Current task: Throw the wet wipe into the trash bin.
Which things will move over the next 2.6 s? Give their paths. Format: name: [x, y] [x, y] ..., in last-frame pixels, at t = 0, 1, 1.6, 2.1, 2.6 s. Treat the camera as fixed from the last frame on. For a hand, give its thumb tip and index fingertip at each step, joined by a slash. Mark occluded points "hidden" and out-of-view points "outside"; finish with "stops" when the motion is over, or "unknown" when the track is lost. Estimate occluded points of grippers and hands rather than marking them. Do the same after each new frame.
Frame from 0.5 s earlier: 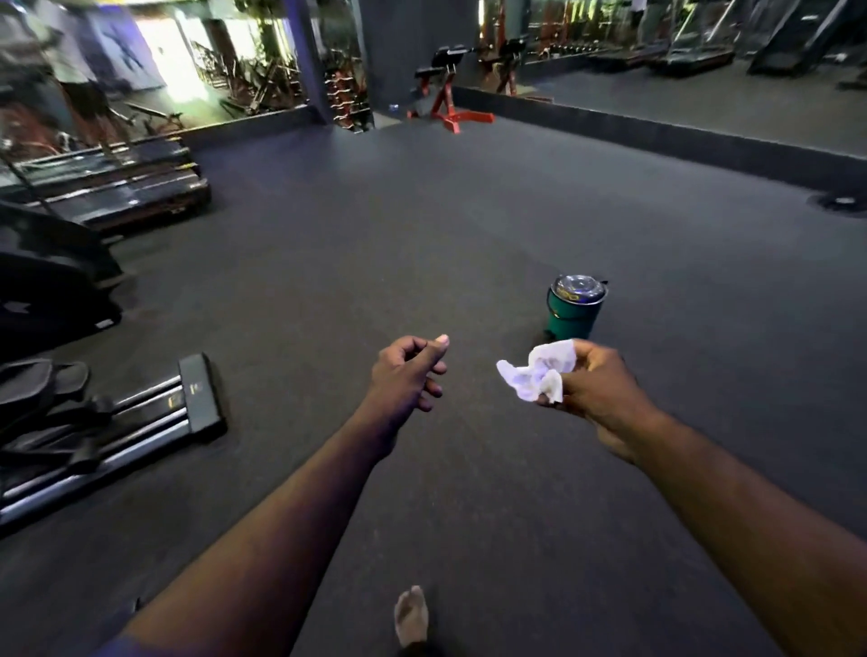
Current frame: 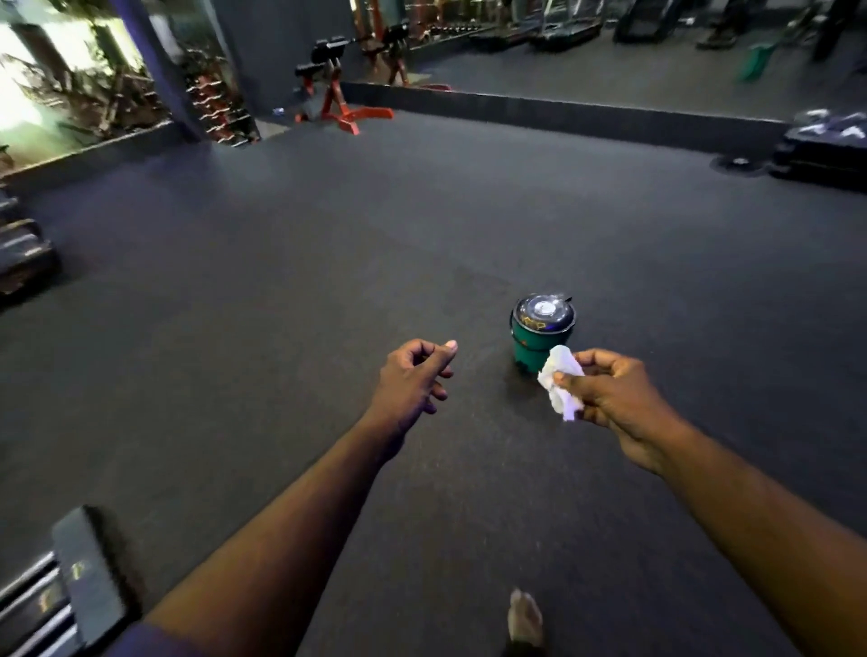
crumpled white wet wipe: [561, 381] [533, 202] [550, 202] [549, 201] [551, 223]
left hand: [453, 336]/[448, 356] [499, 183]/[497, 194] [521, 181]/[518, 193] [529, 184]/[526, 196] [529, 196]/[526, 205]
right hand: [554, 371]/[558, 362] [533, 203]/[535, 198] [554, 202]/[553, 203] [552, 201]/[555, 197] [554, 224]/[556, 219]

